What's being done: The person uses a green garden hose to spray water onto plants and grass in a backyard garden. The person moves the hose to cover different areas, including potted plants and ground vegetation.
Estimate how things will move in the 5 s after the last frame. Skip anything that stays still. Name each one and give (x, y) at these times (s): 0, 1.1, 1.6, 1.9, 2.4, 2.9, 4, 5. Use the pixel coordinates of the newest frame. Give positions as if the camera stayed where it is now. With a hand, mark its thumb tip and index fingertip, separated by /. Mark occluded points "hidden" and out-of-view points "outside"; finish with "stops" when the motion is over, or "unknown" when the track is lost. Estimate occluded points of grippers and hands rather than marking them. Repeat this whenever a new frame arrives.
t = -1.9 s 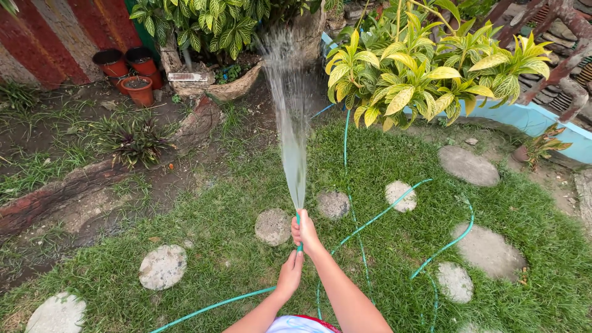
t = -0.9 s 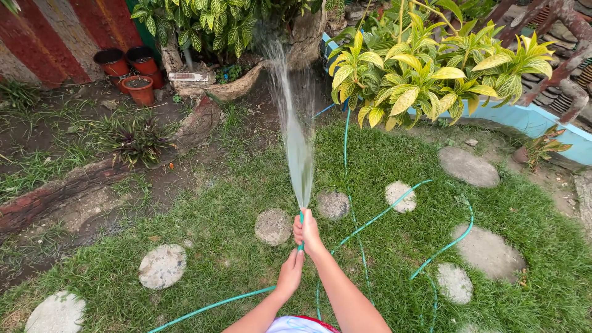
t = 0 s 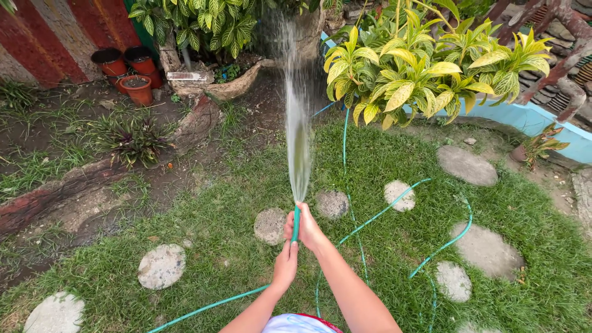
green garden hose: (296, 228) (301, 225) (302, 225) (302, 225) (302, 225) (301, 225) (301, 226) (282, 226)
left hand: (295, 244)/(299, 243) (300, 249)/(304, 249) (300, 249)/(303, 251) (300, 248)/(303, 252) (300, 248)/(304, 250) (300, 248)/(304, 248) (299, 251)/(303, 257) (285, 251)/(290, 257)
right hand: (299, 200)/(291, 221) (304, 205)/(301, 227) (305, 206)/(302, 228) (305, 206)/(302, 227) (305, 206)/(302, 227) (304, 205)/(301, 227) (305, 207)/(302, 228) (283, 207)/(283, 228)

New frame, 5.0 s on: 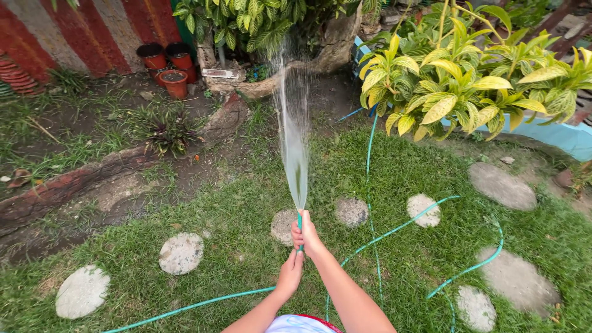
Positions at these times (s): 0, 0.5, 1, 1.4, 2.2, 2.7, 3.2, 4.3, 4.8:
green garden hose: (300, 228) (288, 228) (284, 226) (285, 225) (293, 224) (311, 216) (332, 199) (352, 201) (367, 200)
left hand: (300, 253)/(304, 259) (291, 253)/(297, 259) (290, 250)/(293, 242) (291, 246)/(294, 236) (297, 248)/(300, 241) (309, 239)/(313, 228) (323, 225)/(327, 222) (339, 230)/(342, 228) (349, 226)/(353, 221)
right hand: (302, 209)/(301, 230) (289, 209)/(288, 231) (283, 209)/(284, 229) (285, 208)/(284, 226) (295, 207)/(293, 226) (314, 199)/(309, 221) (340, 184)/(332, 208) (362, 185)/(352, 209) (380, 186)/(366, 211)

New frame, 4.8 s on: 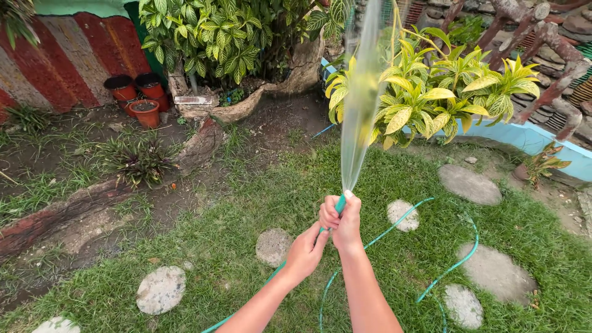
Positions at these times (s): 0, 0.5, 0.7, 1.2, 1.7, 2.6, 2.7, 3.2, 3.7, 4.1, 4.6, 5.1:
green garden hose: (339, 206) (329, 207) (322, 212) (317, 214) (314, 207) (291, 215) (292, 214) (287, 214) (278, 228) (279, 232) (289, 234) (299, 231)
left hand: (325, 233)/(329, 228) (320, 236)/(323, 225) (315, 240)/(320, 237) (312, 241)/(315, 240) (308, 230)/(314, 225) (296, 240)/(302, 234) (297, 238)/(303, 230) (293, 237)/(300, 232) (288, 251)/(285, 240) (289, 261)/(296, 259) (293, 262)/(300, 262) (298, 259)/(304, 263)
right hand: (349, 192)/(339, 216) (338, 192)/(330, 215) (329, 196)/(322, 220) (322, 199)/(316, 222) (319, 193)/(312, 218) (292, 202)/(290, 223) (294, 201)/(292, 223) (288, 202)/(288, 224) (278, 211)/(278, 230) (281, 218)/(280, 239) (291, 218)/(289, 239) (302, 216)/(298, 237)

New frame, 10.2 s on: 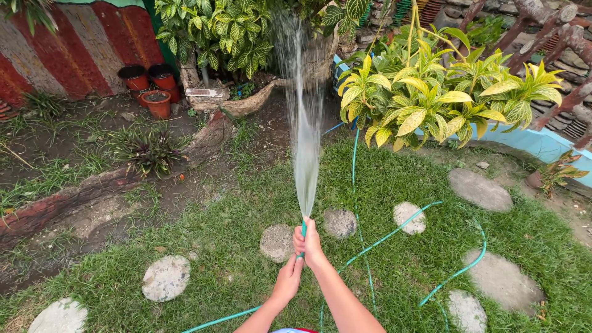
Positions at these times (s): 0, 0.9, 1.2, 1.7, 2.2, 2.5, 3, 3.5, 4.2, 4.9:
green garden hose: (303, 231) (304, 231) (304, 230) (305, 232) (305, 232) (304, 233) (285, 237) (256, 277) (226, 266) (222, 254)
left hand: (300, 260)/(303, 267) (301, 259)/(305, 264) (301, 259)/(305, 264) (302, 260)/(306, 265) (302, 260)/(306, 267) (301, 259)/(305, 266) (288, 264)/(294, 264) (272, 300)/(280, 298) (247, 287)/(256, 287) (239, 276)/(250, 281)
right hand: (307, 217)/(303, 239) (308, 216)/(304, 238) (308, 216)/(304, 238) (310, 217)/(305, 239) (309, 218)/(305, 240) (307, 218)/(303, 240) (286, 221)/(287, 242) (251, 262)/(258, 282) (217, 254)/(230, 270) (215, 240)/(225, 258)

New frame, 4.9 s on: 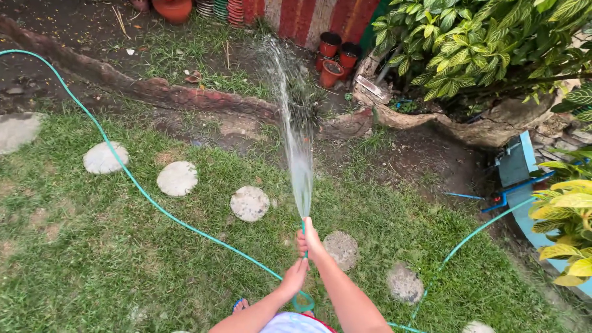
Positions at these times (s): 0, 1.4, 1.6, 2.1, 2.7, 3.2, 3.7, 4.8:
green garden hose: (304, 231) (322, 228) (323, 230) (321, 230) (316, 224) (317, 228) stops
left hand: (304, 259)/(309, 270) (324, 255)/(326, 267) (324, 256)/(327, 269) (323, 258)/(326, 269) (321, 250)/(324, 247) (322, 252)/(327, 258) (318, 252)/(324, 257) (319, 254)/(322, 255)
right hand: (309, 217)/(306, 237) (327, 213)/(323, 233) (328, 214)/(324, 235) (326, 216)/(322, 235) (318, 211)/(316, 228) (318, 212)/(319, 230) (308, 216)/(313, 233) (313, 214)/(317, 233)

